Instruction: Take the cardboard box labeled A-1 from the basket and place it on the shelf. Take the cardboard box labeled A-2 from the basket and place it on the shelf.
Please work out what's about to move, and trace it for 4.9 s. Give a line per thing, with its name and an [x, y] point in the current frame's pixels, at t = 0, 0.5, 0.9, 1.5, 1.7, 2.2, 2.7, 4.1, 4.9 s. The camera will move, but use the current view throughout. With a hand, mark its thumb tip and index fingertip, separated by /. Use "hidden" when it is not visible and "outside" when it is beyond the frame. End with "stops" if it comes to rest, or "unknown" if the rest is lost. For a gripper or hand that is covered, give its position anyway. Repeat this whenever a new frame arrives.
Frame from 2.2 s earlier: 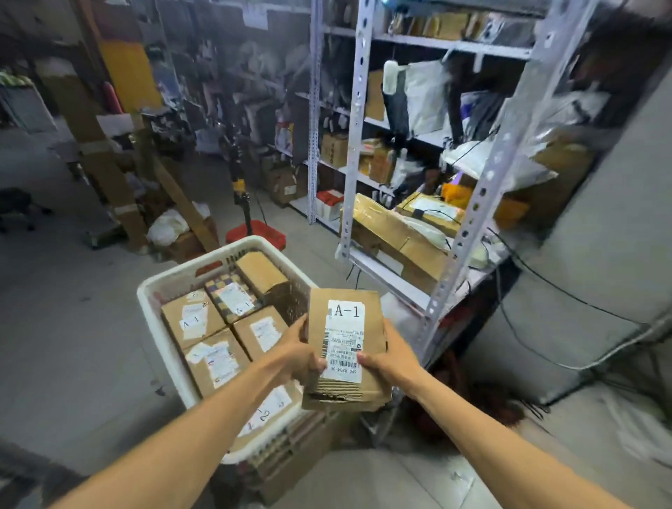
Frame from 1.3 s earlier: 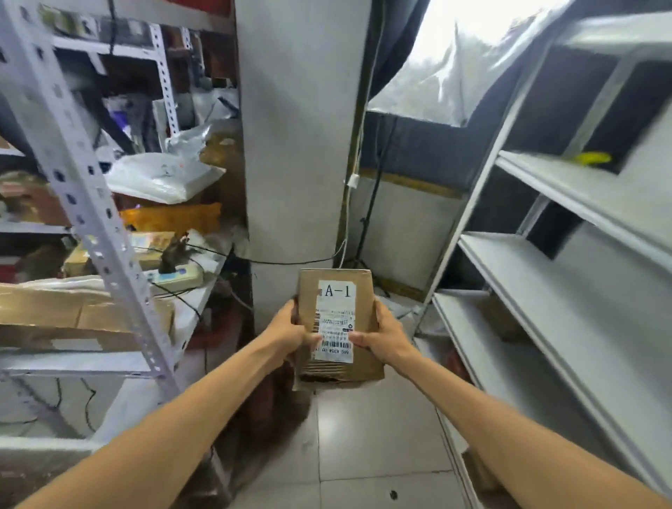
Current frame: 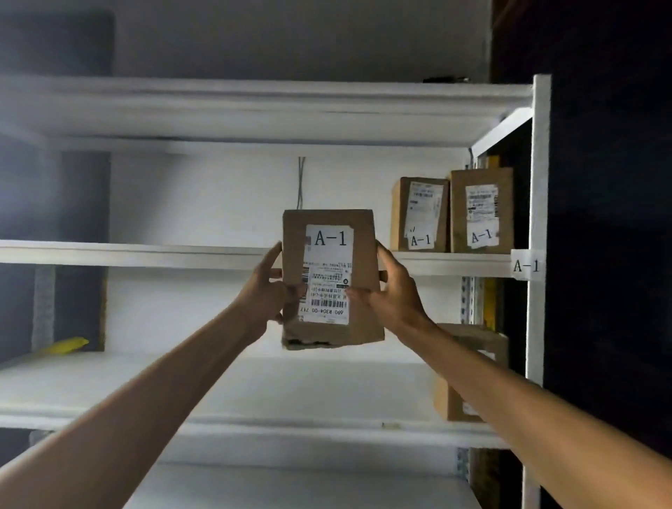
cardboard box labeled A-1 with a frayed edge: [331, 278] [353, 190] [356, 208] [358, 211] [357, 211] [359, 208] [359, 208] hidden hidden
left hand: [300, 294]/[292, 243] [328, 204]/[323, 162] [334, 220]/[330, 185] [339, 221]/[331, 189] [342, 220]/[332, 187] [321, 231]/[316, 219] [195, 287]/[189, 277] unknown
right hand: [343, 290]/[363, 243] [364, 202]/[387, 162] [371, 222]/[390, 190] [374, 224]/[395, 186] [374, 230]/[392, 189] [353, 240]/[344, 223] [216, 292]/[209, 273] unknown

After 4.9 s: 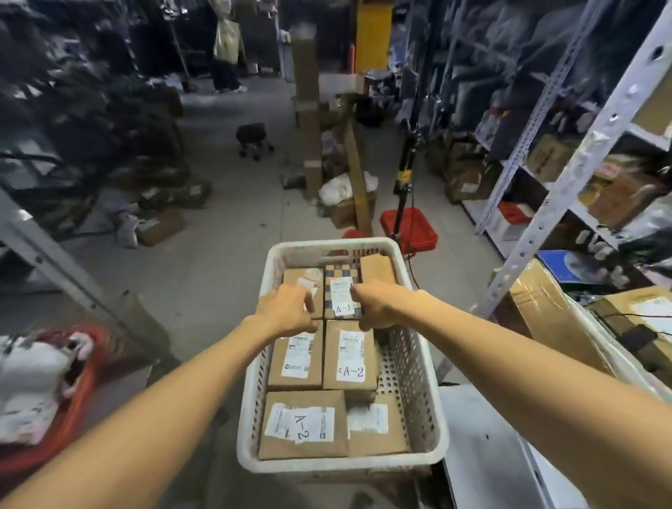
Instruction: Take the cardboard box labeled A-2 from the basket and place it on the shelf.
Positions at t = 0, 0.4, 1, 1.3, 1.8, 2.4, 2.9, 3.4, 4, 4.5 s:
cardboard box labeled A-2: [351, 357] [351, 357] [351, 357] [350, 355] [351, 358] [353, 346] [351, 300] [347, 324] outside hidden
left hand: [318, 325]/[315, 310] [314, 351]/[312, 337] [326, 367]/[324, 355] [332, 362]/[326, 346] [340, 363]/[327, 348] [341, 354]/[329, 329] [342, 316]/[315, 278] [326, 342]/[315, 284] outside/[417, 479] unknown
right hand: [362, 323]/[361, 307] [372, 338]/[369, 326] [370, 367]/[375, 353] [358, 356]/[374, 347] [365, 361]/[372, 351] [366, 351]/[375, 338] [364, 311]/[376, 278] [351, 349]/[388, 291] outside unknown

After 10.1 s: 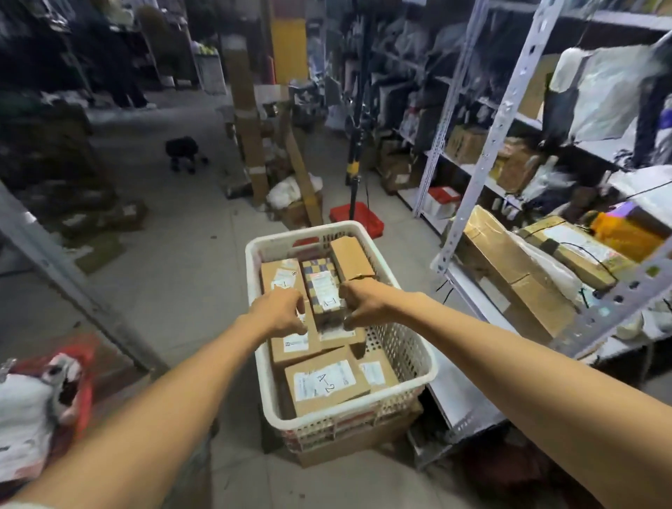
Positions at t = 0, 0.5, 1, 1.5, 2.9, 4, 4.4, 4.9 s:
cardboard box with a slanted A-2 label: [327, 382] [327, 382] [327, 375] [334, 369] [395, 287] hidden hidden hidden
left hand: [308, 329]/[303, 311] [326, 334]/[317, 323] [316, 380]/[288, 357] [321, 375]/[295, 354] [386, 286]/[367, 236] outside unknown
right hand: [341, 324]/[345, 309] [360, 311]/[355, 294] [346, 360]/[352, 343] [350, 360]/[353, 346] [406, 298]/[443, 245] unknown

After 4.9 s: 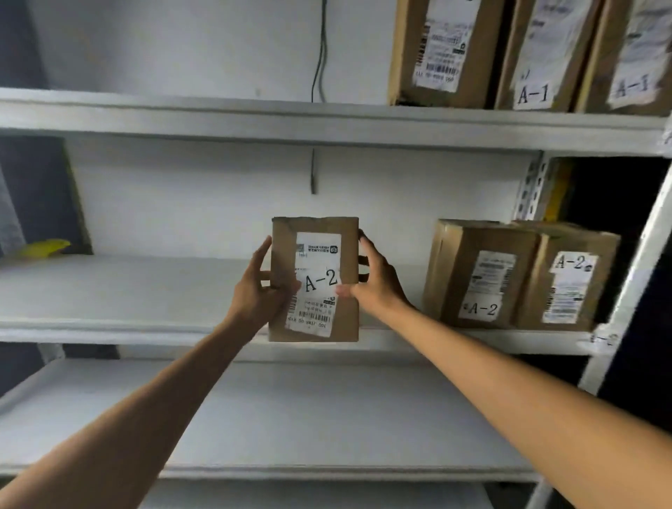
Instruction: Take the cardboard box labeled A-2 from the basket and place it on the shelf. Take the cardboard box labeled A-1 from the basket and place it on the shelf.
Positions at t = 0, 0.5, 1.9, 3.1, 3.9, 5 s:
cardboard box with a slanted A-2 label: [314, 279] [376, 269] [410, 273] stops
left hand: [296, 287]/[273, 236] [362, 283]/[340, 230] [291, 306]/[289, 291] unknown
right hand: [334, 292]/[353, 233] [393, 285]/[419, 234] [302, 304]/[300, 287] unknown

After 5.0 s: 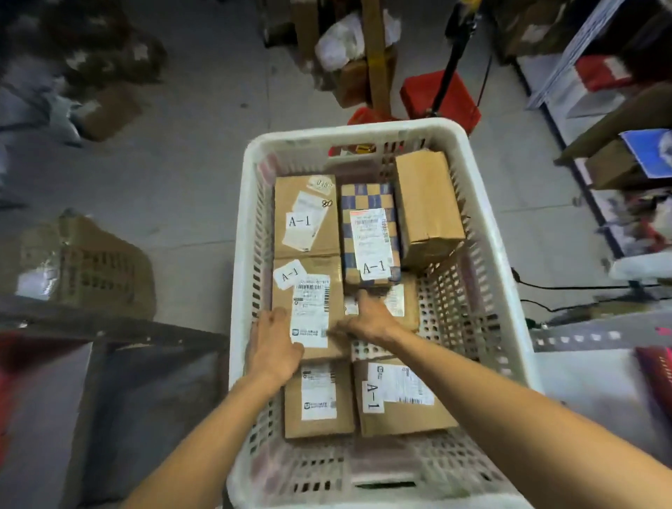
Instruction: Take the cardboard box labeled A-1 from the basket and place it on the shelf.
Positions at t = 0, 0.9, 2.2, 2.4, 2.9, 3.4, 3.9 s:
cardboard box with a tilted A-1 corner sticker: [310, 306] [326, 296] hidden hidden hidden hidden hidden
left hand: [297, 342]/[287, 312] [323, 333]/[272, 264] unknown
right hand: [329, 324]/[349, 301] [341, 314]/[347, 282] unknown

